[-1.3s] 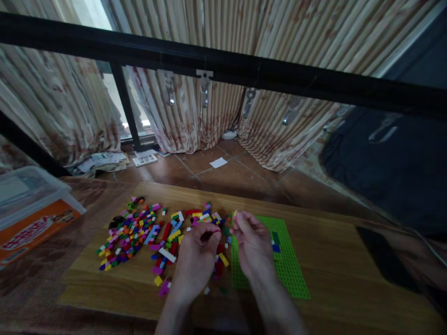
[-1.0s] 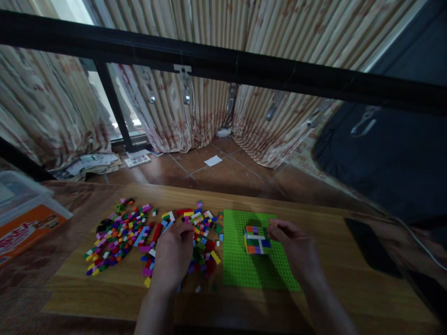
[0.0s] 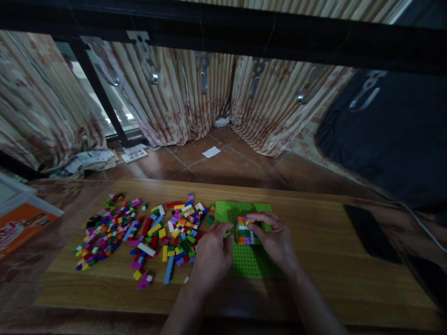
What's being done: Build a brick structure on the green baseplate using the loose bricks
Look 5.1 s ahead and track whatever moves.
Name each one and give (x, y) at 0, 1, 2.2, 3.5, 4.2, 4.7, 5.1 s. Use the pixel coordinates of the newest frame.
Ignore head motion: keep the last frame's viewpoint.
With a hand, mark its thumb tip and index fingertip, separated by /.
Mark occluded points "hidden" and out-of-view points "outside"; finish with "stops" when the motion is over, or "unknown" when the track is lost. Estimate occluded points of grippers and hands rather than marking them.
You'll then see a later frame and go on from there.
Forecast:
long light blue brick: (169, 270) (169, 270) (169, 270) (169, 270) (207, 245) (235, 227) (273, 227)
left hand: (229, 235)/(235, 226) (232, 239)/(236, 232) (216, 220)/(219, 218) (101, 225)/(101, 222) (101, 225)/(98, 223) (184, 218)/(183, 214) (237, 234)/(241, 232)
right hand: (249, 224)/(247, 218) (255, 217)/(255, 210) (268, 209)/(264, 209) (199, 278)/(192, 270) (161, 283)/(157, 282) (237, 234)/(234, 228) (274, 229)/(271, 223)

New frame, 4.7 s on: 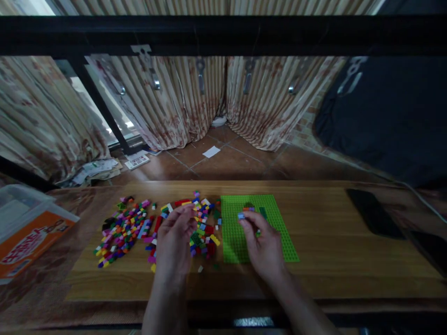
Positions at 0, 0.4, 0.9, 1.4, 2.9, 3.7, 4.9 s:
long light blue brick: (241, 216) (277, 214) (264, 218) (260, 219) (260, 219) (260, 218) (256, 219)
left hand: (192, 210)/(191, 207) (244, 222)/(247, 220) (247, 222)/(251, 220) (249, 227)/(253, 220) (251, 215)/(244, 214) (252, 216)/(243, 211) (131, 214)/(133, 214)
right hand: (243, 222)/(240, 216) (278, 215)/(275, 210) (273, 221)/(265, 219) (267, 219)/(263, 219) (267, 218)/(266, 217) (265, 214)/(263, 217) (231, 245)/(226, 246)

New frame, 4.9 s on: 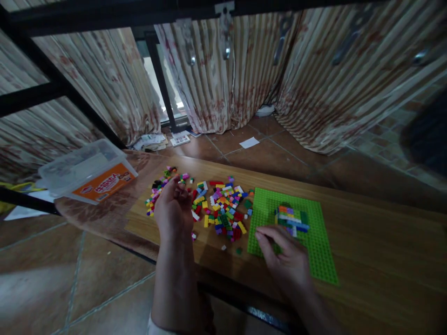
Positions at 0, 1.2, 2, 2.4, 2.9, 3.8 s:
long white brick: (195, 215) (195, 215) (216, 211) (306, 228) (297, 225) (296, 223)
left hand: (178, 178)/(179, 180) (143, 190)/(143, 190) (178, 180)/(182, 181) (268, 214)/(269, 208) (282, 220)/(274, 209) (285, 218)/(276, 208)
right hand: (260, 236)/(254, 234) (235, 230)/(232, 225) (222, 219)/(216, 211) (312, 235)/(307, 230) (308, 228)/(299, 225) (306, 223)/(305, 220)

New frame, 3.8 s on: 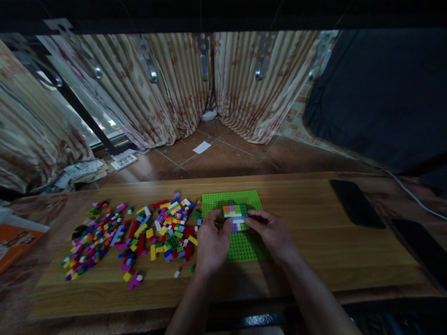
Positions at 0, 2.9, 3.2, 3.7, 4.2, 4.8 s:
long red brick: (161, 204) (142, 206) (217, 237) (256, 218) (241, 224) (240, 225)
right hand: (244, 218)/(246, 214) (141, 209)/(137, 210) (222, 228)/(221, 220) (261, 222)/(263, 217) (248, 226)/(247, 223) (245, 226)/(244, 224)

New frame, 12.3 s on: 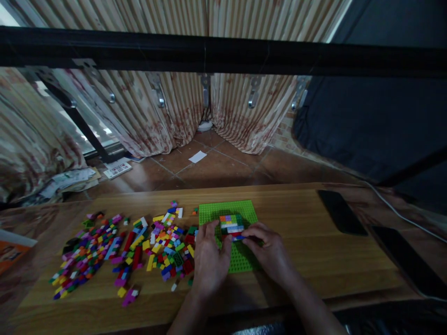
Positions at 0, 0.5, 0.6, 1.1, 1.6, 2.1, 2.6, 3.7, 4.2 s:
left hand: (226, 235)/(220, 222) (234, 233)/(219, 218) (234, 232)/(219, 218) (236, 232)/(220, 219) (200, 218)/(197, 214) (132, 225)/(131, 224) (111, 232)/(114, 230) (96, 239)/(99, 235) (99, 237)/(106, 233)
right hand: (245, 238)/(241, 239) (244, 237)/(243, 234) (244, 234)/(244, 233) (242, 232)/(244, 233) (258, 220)/(255, 225) (210, 258)/(204, 259) (199, 260)/(194, 260) (175, 211)/(170, 212) (171, 213)/(169, 213)

